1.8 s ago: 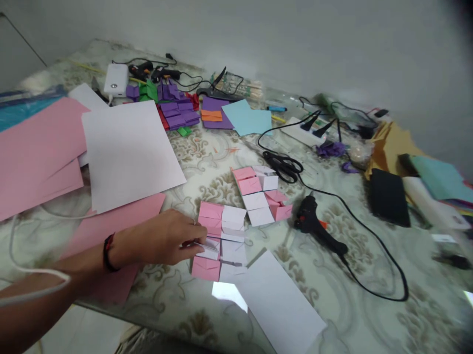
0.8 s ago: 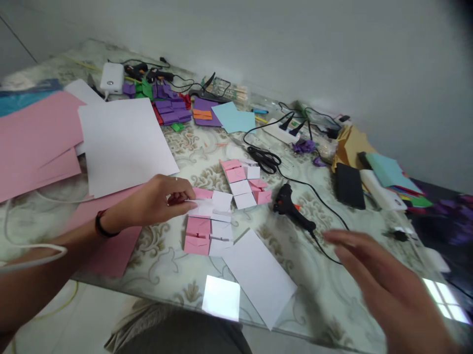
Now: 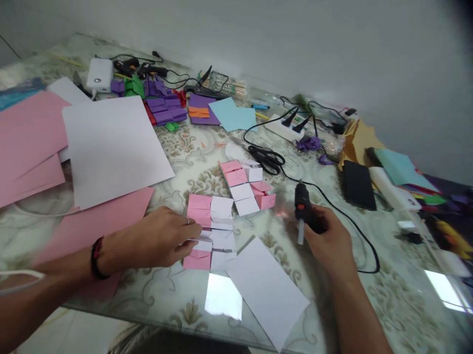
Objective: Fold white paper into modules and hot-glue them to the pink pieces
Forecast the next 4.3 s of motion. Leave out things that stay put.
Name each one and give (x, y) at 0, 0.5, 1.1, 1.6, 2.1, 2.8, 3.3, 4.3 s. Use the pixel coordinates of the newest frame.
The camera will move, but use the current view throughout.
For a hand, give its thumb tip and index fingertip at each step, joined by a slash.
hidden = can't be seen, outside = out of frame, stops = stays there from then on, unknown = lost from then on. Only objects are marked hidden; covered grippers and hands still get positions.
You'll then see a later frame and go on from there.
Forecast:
black hot glue gun: (305, 209) (345, 212) (281, 239) (236, 246) (225, 250) (223, 248) (223, 247) (227, 248)
small folded white paper module: (202, 242) (202, 238) (183, 219) (178, 198) (180, 229) (165, 225) (171, 212) (177, 192)
left hand: (192, 238)/(184, 246) (190, 236)/(184, 240) (173, 218)/(159, 225) (169, 199)/(164, 200) (185, 230)/(199, 215) (164, 219)/(173, 225) (170, 202)/(171, 212) (174, 187)/(181, 187)
right hand: (297, 219)/(304, 208) (320, 209)/(319, 215) (251, 242)/(256, 246) (224, 250)/(225, 250) (219, 251)/(224, 258) (219, 250)/(224, 256) (219, 249)/(221, 256) (221, 250)/(225, 255)

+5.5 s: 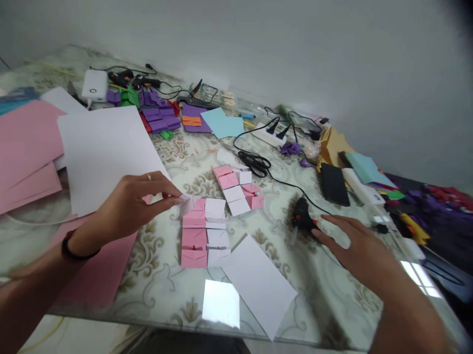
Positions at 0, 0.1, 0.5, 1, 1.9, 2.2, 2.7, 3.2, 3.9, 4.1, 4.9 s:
black hot glue gun: (304, 218) (315, 219) stops
small folded white paper module: (186, 204) (193, 211) (215, 242) (217, 246) (211, 247) (211, 245) (211, 242) (214, 239) (269, 209) (265, 207) hidden
left hand: (181, 198)/(181, 202) (185, 208)/(187, 212) (204, 235)/(214, 239) (206, 241)/(210, 243) (204, 235)/(202, 245) (198, 225)/(197, 236) (195, 222)/(205, 228) (176, 188)/(169, 212) (174, 186)/(176, 190) (177, 188)/(178, 183) (190, 215)/(191, 219)
right hand: (312, 225)/(314, 218) (304, 223)/(300, 214) (210, 257)/(214, 239) (214, 250)/(216, 244) (209, 243)/(212, 251) (211, 240)/(210, 246) (212, 240)/(211, 228) (217, 238)/(217, 226) (272, 208)/(268, 197) (264, 214)/(264, 206) (225, 220)/(220, 221)

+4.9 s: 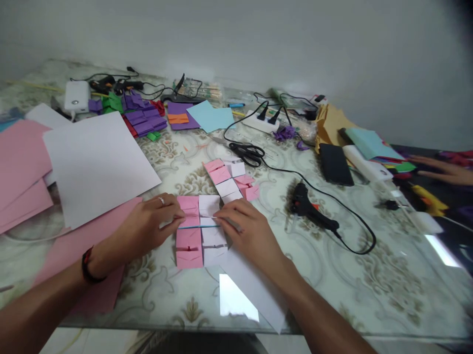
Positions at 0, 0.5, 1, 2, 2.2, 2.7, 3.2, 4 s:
black hot glue gun: (308, 208) (308, 208) (308, 208) (307, 208) (308, 208) (334, 193) (233, 240) (228, 244)
rectangular pink and white paper module assembly: (200, 230) (197, 233) (195, 234) (192, 237) (193, 242) (183, 230) (188, 221) (188, 216)
left hand: (182, 216)/(184, 220) (178, 216)/(180, 220) (179, 212)/(183, 213) (182, 224)/(192, 200) (185, 231)/(193, 203) (185, 218)/(181, 183) (185, 214)/(186, 186) (182, 211)/(182, 184)
right hand: (218, 217)/(213, 218) (219, 217)/(214, 219) (210, 226)/(209, 215) (310, 216)/(312, 200) (308, 218)/(310, 205) (311, 207)/(312, 211) (218, 242)/(223, 249) (215, 245)/(224, 253)

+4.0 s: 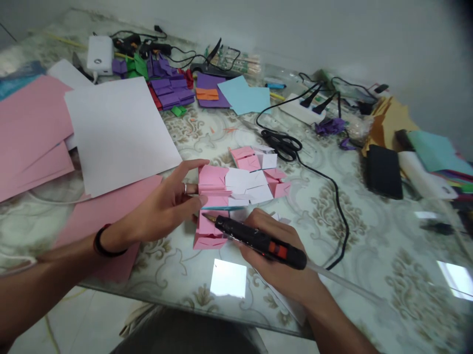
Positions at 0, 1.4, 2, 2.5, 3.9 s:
black hot glue gun: (260, 242) (268, 235) (269, 230) (270, 230) (266, 233)
rectangular pink and white paper module assembly: (223, 204) (217, 194) (215, 191) (215, 191) (209, 185)
left hand: (208, 197)/(209, 166) (204, 187)/(204, 153) (199, 186)/(202, 150) (199, 185)/(202, 150) (193, 180)/(191, 145)
right hand: (238, 238)/(250, 249) (248, 232)/(267, 245) (250, 230)/(268, 241) (245, 226)/(258, 237) (247, 231)/(266, 243)

